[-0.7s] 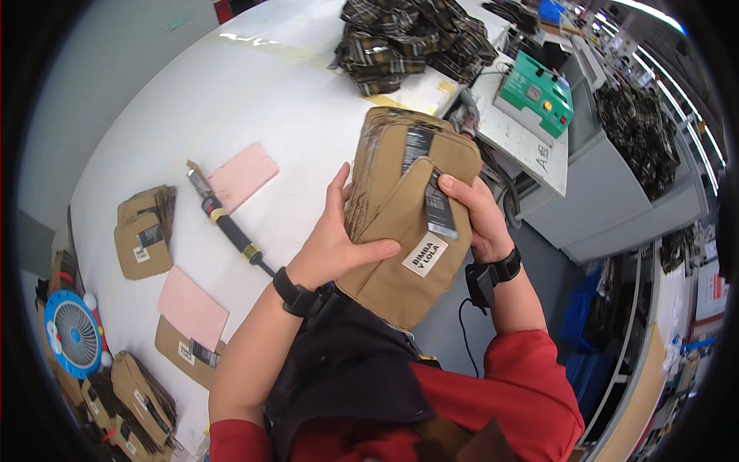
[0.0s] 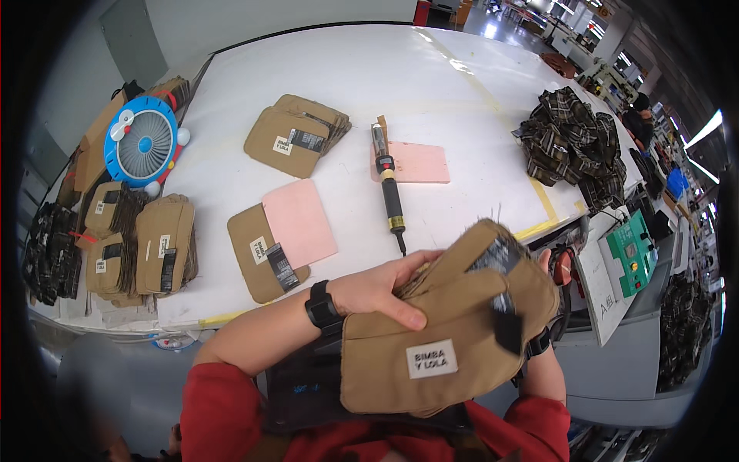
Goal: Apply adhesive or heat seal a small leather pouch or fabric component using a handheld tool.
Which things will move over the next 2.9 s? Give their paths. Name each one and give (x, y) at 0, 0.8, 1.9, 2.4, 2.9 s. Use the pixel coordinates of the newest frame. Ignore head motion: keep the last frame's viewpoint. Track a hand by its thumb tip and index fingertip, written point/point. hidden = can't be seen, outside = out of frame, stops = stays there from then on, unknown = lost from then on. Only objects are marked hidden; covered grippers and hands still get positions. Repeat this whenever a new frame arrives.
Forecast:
stack of tan fabric pouch panels: (450, 323) (418, 372) (248, 135) (279, 118) (253, 138)
left hand: (427, 327)/(452, 262) (420, 354)/(428, 324) (188, 148)/(219, 136) (312, 132)/(293, 136) (342, 316)/(341, 295)
right hand: (541, 247)/(491, 244) (448, 356)/(426, 312) (262, 122)/(267, 119) (317, 106)/(324, 111) (316, 136)/(313, 121)

